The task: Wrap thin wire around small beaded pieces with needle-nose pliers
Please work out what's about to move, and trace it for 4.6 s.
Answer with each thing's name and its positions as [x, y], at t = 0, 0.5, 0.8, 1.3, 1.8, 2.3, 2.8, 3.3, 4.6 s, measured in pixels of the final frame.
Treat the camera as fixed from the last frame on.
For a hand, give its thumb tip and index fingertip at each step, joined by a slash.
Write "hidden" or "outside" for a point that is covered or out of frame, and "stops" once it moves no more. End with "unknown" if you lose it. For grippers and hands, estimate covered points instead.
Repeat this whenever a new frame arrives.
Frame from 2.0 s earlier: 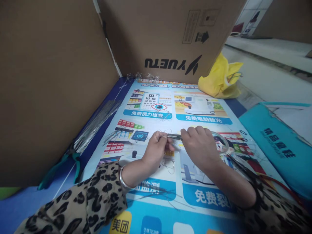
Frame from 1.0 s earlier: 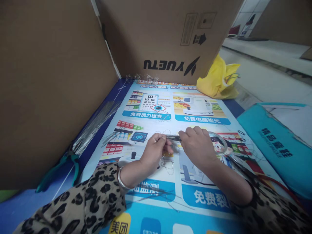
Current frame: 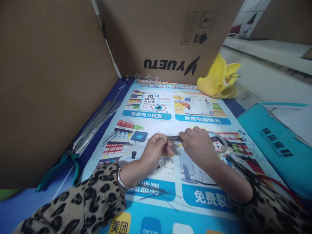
left hand: [169, 136]/[168, 142] [168, 134]/[168, 141] [168, 135]/[168, 140] [168, 136]/[168, 140] [168, 136]/[168, 141] [168, 135]/[168, 142] [169, 136]/[166, 140] [169, 136]/[167, 136] [162, 134]/[163, 137]

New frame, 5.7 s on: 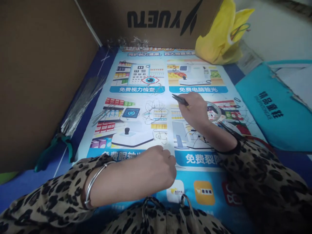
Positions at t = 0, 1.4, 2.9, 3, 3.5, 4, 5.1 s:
yellow-handled needle-nose pliers: [184, 102] [178, 112] [175, 110] [174, 111] [168, 116] [165, 119] [165, 119]
looped thin wire piece with beads: [157, 112] [162, 117] [162, 114] [161, 114] [159, 108] stops
left hand: [160, 172]/[161, 181] [156, 118]/[157, 118] [158, 107]/[157, 114] [159, 107]/[160, 113] [151, 101]/[155, 103] [151, 102]/[152, 103] [154, 106]/[154, 106]
right hand: [181, 102]/[178, 98] [170, 121]/[163, 118] [165, 115]/[166, 119] [164, 116]/[166, 121] [163, 113]/[164, 125] [161, 116]/[161, 130] [160, 118]/[162, 131]

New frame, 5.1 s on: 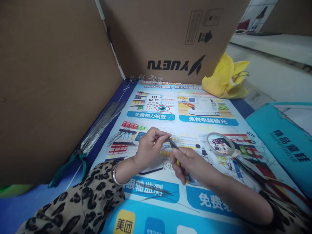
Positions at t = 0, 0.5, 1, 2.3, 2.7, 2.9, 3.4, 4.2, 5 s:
right hand: [171, 148]/[173, 162] [172, 149]/[176, 162] [173, 147]/[174, 164] [171, 152]/[180, 163] [172, 150]/[179, 163] [172, 149]/[178, 162] [170, 153]/[176, 166] [171, 151]/[176, 165] [171, 146]/[176, 160]

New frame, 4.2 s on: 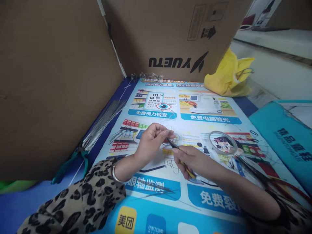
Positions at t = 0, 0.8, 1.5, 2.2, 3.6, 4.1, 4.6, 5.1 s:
yellow-handled needle-nose pliers: [177, 150] [178, 147] [178, 148] [178, 148] [187, 140] [184, 140] [187, 137] [186, 137]
left hand: [169, 130]/[166, 131] [171, 133]/[169, 134] [166, 128]/[163, 129] [170, 132]/[167, 134] [166, 135]/[168, 134] [169, 135]/[171, 135] [164, 128]/[165, 121] [166, 134]/[164, 135]
right hand: [173, 149]/[178, 163] [173, 144]/[177, 158] [173, 147]/[179, 161] [173, 146]/[178, 159] [184, 141]/[191, 144] [181, 142]/[187, 145] [184, 139]/[191, 140] [184, 140]/[192, 141]

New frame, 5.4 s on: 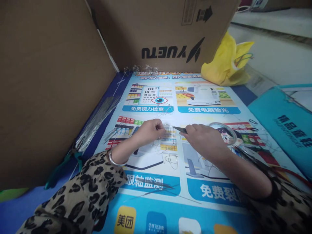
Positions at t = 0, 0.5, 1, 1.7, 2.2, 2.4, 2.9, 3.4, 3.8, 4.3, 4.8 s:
yellow-handled needle-nose pliers: [184, 131] [184, 132] [185, 131] [187, 129] [186, 129] [187, 129] [186, 130] [183, 131] [181, 132] [188, 128] [192, 125]
left hand: [166, 131]/[163, 133] [166, 129]/[161, 130] [167, 130]/[163, 125] [167, 127]/[165, 127] [168, 130]/[165, 128] [169, 129]/[165, 129] [167, 129]/[164, 127] [168, 127]/[161, 125] [167, 125]/[161, 124] [167, 125]/[160, 124] [168, 128]/[163, 127]
right hand: [183, 133]/[191, 134] [182, 134]/[190, 134] [182, 133]/[189, 134] [183, 132]/[191, 132] [183, 131]/[191, 133] [183, 131]/[191, 132] [183, 132]/[190, 133] [184, 133]/[189, 133] [184, 134]/[188, 133] [189, 130]/[194, 129] [201, 126]/[200, 127]

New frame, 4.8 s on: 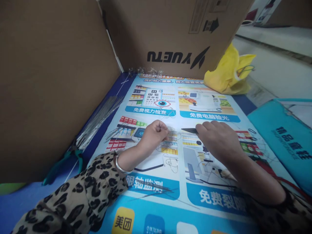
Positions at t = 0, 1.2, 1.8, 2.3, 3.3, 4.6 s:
yellow-handled needle-nose pliers: [194, 131] [191, 133] [192, 133] [191, 134] [184, 134] [183, 134]
right hand: [202, 132]/[201, 133] [198, 134]/[197, 135] [200, 133]/[198, 134] [199, 134]/[198, 136] [193, 134]/[192, 135] [192, 132]/[191, 135]

